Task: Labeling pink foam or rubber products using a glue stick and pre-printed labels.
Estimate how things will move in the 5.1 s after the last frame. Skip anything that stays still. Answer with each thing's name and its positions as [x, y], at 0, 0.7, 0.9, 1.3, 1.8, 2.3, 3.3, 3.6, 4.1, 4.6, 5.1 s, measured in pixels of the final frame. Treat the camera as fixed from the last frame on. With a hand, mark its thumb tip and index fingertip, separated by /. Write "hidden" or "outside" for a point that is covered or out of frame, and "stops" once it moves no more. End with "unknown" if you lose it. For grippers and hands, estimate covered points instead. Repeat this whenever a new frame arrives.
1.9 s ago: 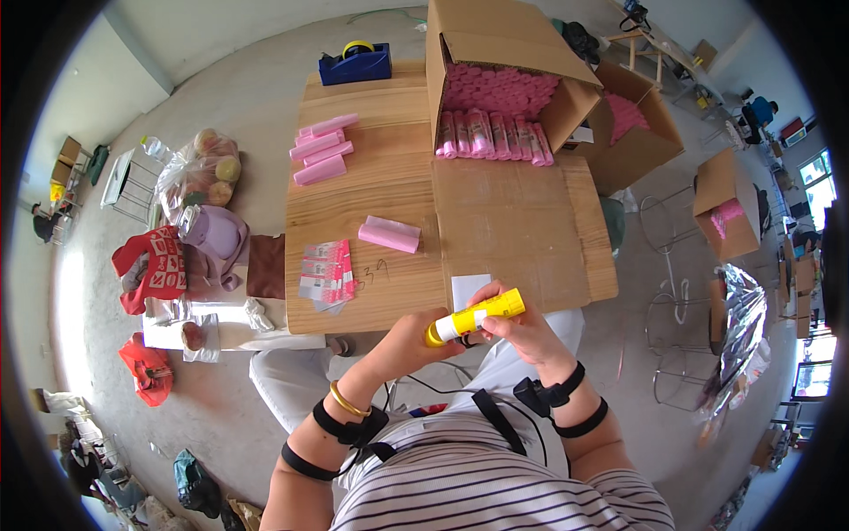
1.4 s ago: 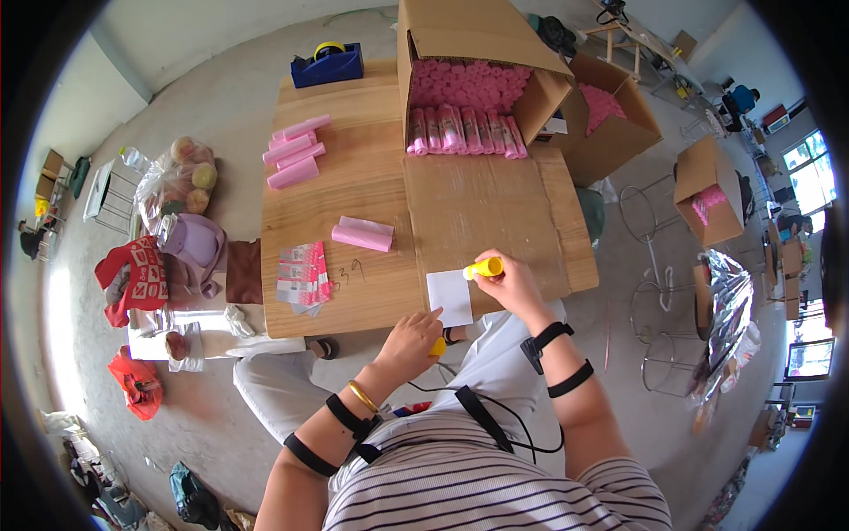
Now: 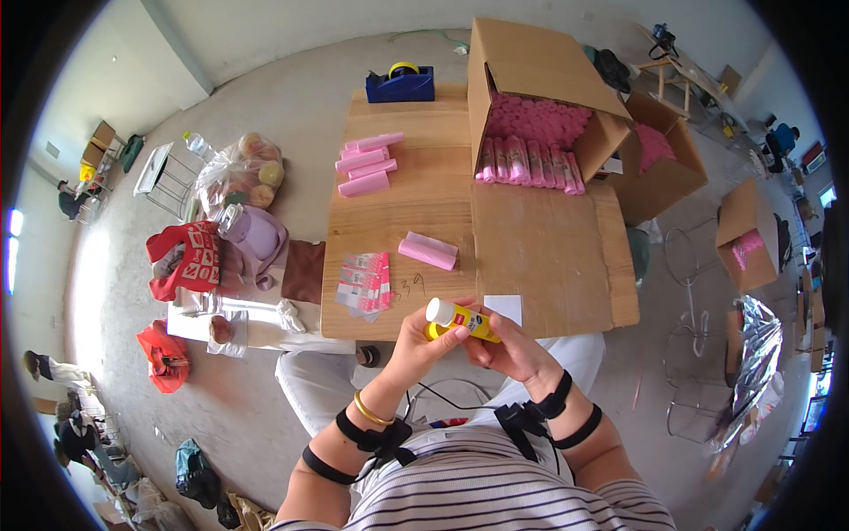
yellow glue stick: [462, 319] [442, 316] [441, 319] [434, 313] [446, 290] stops
yellow glue stick cap: [435, 331] [419, 330] [416, 332] [423, 324] [421, 304] [422, 288] stops
pink roll: [428, 251] [428, 251] [428, 251] [428, 251] [428, 251] [428, 248] [522, 344] [522, 349] [517, 317] [528, 296] [506, 313]
single printed paper label: [503, 309] [503, 309] [503, 309] [503, 309] [503, 309] [503, 309] [503, 309] [503, 309] [498, 323] [494, 308] [496, 286]
left hand: [469, 332]/[469, 314] [455, 331]/[447, 313] [453, 335]/[443, 317] [449, 324]/[439, 304] [427, 314]/[424, 289] [403, 316]/[397, 297] [495, 336]/[496, 328] [494, 340]/[495, 337] [487, 339]/[490, 347] [487, 323]/[487, 313] [477, 325]/[480, 296]
right hand: [495, 316]/[468, 316] [458, 339]/[457, 312] [453, 342]/[450, 315] [442, 319]/[448, 303] [453, 300]/[452, 286] [443, 266]/[452, 253] [535, 345]/[529, 335] [537, 348]/[529, 339] [533, 315]/[526, 311] [551, 305]/[540, 299] [534, 312]/[526, 301]

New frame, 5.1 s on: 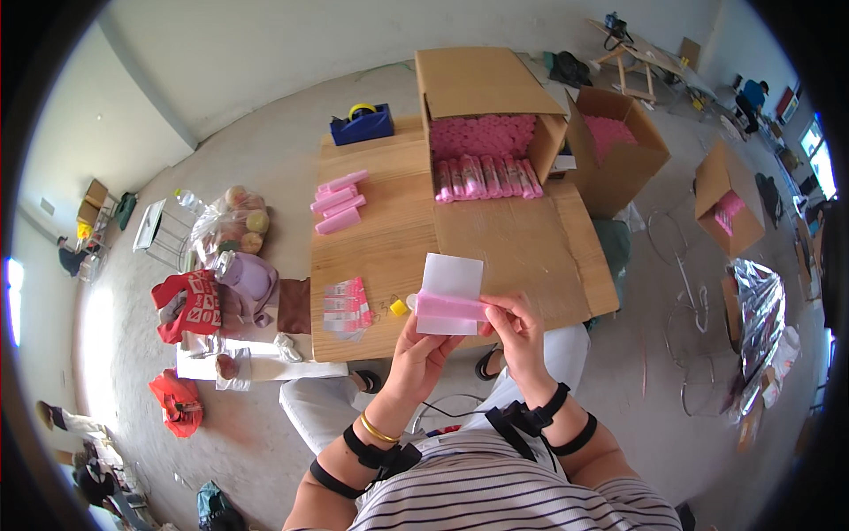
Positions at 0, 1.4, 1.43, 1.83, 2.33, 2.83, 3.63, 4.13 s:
pink roll: [452, 309] [398, 359] [401, 362] [399, 385] [397, 383] [396, 391] [394, 413] [385, 433]
single printed paper label: [450, 289] [399, 333] [401, 336] [403, 363] [405, 366] [403, 375] [409, 391] [408, 404]
left hand: [440, 328]/[440, 302] [398, 358]/[402, 342] [397, 360]/[399, 342] [381, 371]/[380, 351] [377, 367]/[374, 359] [375, 374]/[373, 367] [385, 384]/[389, 379] [396, 414]/[393, 402]
right hand: [490, 309]/[483, 300] [439, 357]/[430, 326] [441, 355]/[432, 327] [434, 366]/[430, 351] [431, 356]/[435, 354] [432, 363]/[422, 358] [440, 374]/[422, 375] [456, 388]/[430, 391]

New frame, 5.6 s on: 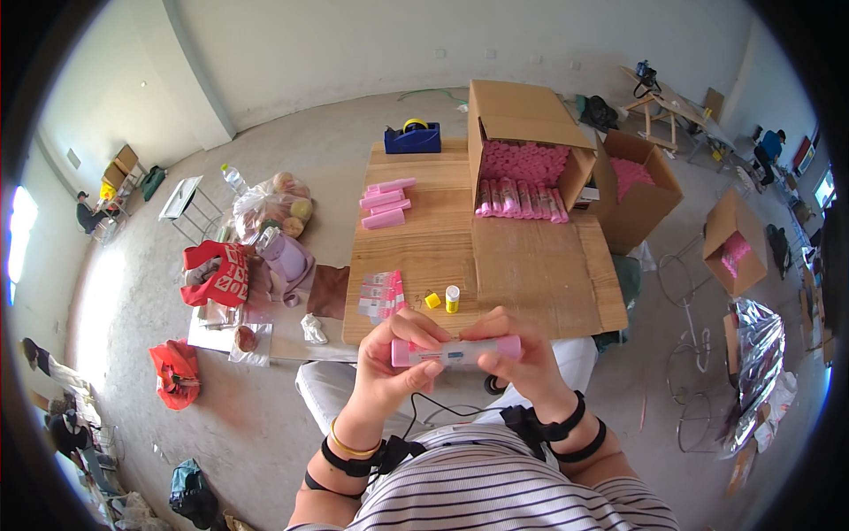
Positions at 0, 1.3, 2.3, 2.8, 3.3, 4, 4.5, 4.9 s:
pink roll: [455, 352] [434, 314] [435, 327] [429, 318] [654, 270] [491, 277] [571, 215] [556, 204]
single printed paper label: [455, 353] [432, 313] [435, 327] [429, 318] [654, 267] [491, 277] [571, 214] [556, 204]
left hand: [441, 367]/[427, 345] [413, 308]/[390, 266] [415, 301]/[459, 316] [412, 291]/[445, 302] [405, 308]/[427, 312] [465, 313]/[463, 304] [392, 266]/[390, 257] [382, 299]/[366, 285]
right hand: [481, 361]/[469, 336] [440, 344]/[443, 313] [453, 287]/[448, 268] [437, 339]/[441, 278] [602, 265]/[603, 244] [491, 276]/[490, 262] [560, 215]/[559, 224] [546, 211]/[552, 200]

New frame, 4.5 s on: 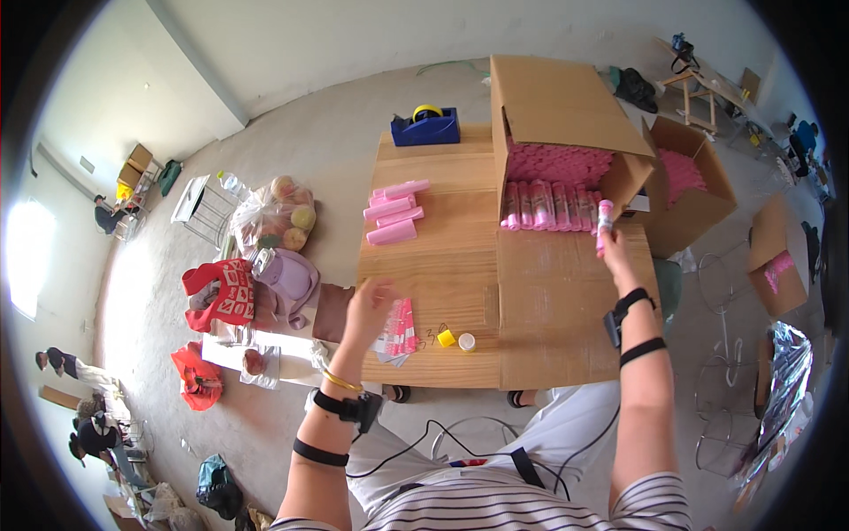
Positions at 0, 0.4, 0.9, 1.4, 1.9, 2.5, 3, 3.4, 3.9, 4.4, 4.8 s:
pink roll: [605, 227] [588, 208] stops
single printed paper label: [605, 226] [588, 208] stops
stack of white-backed labels: [397, 329] [389, 330] [387, 327] [396, 336] [418, 389] [410, 395] [316, 364] [335, 375] [401, 382] [433, 402] [431, 402]
small sheaf of white-backed labels: hidden hidden hidden hidden hidden [446, 409] [400, 362] [391, 344] stops
left hand: [391, 299]/[390, 286] [386, 326]/[368, 310] [394, 340]/[373, 323] [386, 350]/[386, 324] [401, 387]/[420, 372] [381, 387]/[416, 382] [305, 370]/[326, 370] [334, 374]/[342, 363] [412, 387]/[415, 364] [426, 394]/[432, 375] [425, 395]/[430, 380]
right hand: [593, 225]/[590, 234] [575, 215]/[582, 201] [540, 313]/[540, 307] [462, 343]/[464, 343] [456, 381]/[462, 381] [457, 377]/[459, 372] [407, 340]/[412, 343] [394, 326]/[402, 320] [433, 361]/[434, 360] [463, 375]/[472, 363] [467, 374]/[473, 366]

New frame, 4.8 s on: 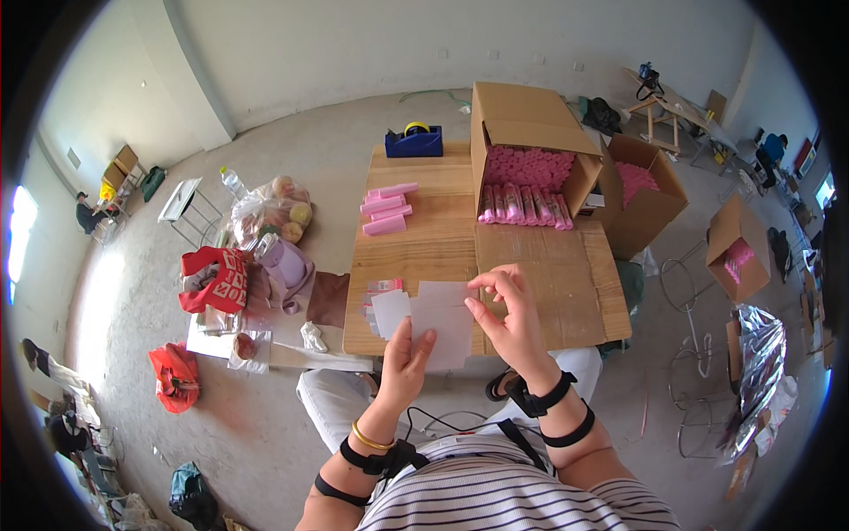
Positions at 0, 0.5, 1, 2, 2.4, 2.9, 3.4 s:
stack of white-backed labels: [442, 325] [441, 325] [444, 326] [444, 318] [489, 335] [510, 344] [503, 343]
left hand: [432, 332]/[436, 321] [430, 333]/[432, 326] [433, 334]/[436, 323] [436, 324]/[436, 319] [482, 338]/[482, 329] [485, 369]/[482, 357] [489, 378]/[493, 351]
right hand: [471, 301]/[476, 293] [470, 300]/[476, 297] [471, 299]/[476, 298] [460, 318]/[461, 318] [505, 331]/[506, 339] [521, 339]/[521, 342] [514, 336]/[517, 340]

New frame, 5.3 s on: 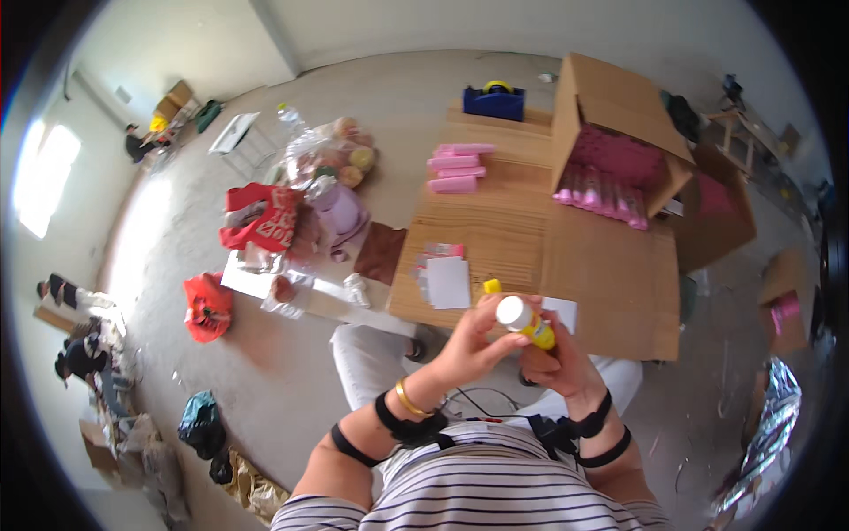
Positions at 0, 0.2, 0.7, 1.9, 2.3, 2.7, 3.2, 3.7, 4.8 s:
yellow glue stick: [525, 323] [527, 343] [538, 332] [598, 312] [596, 313] [566, 316] [557, 300] [562, 303] [585, 320]
left hand: [526, 339]/[532, 307] [528, 362]/[537, 334] [538, 343]/[550, 319] [533, 381]/[549, 348] [534, 381]/[550, 348] [532, 377]/[548, 348] [535, 374]/[550, 348] [540, 370]/[549, 348] [541, 367]/[548, 347]
right hand: [556, 309]/[524, 327] [549, 327]/[527, 361] [578, 337]/[534, 355] [600, 309]/[596, 308] [599, 310]/[595, 309] [560, 320]/[564, 313] [549, 305]/[554, 295] [551, 313]/[555, 303] [575, 325]/[579, 317]

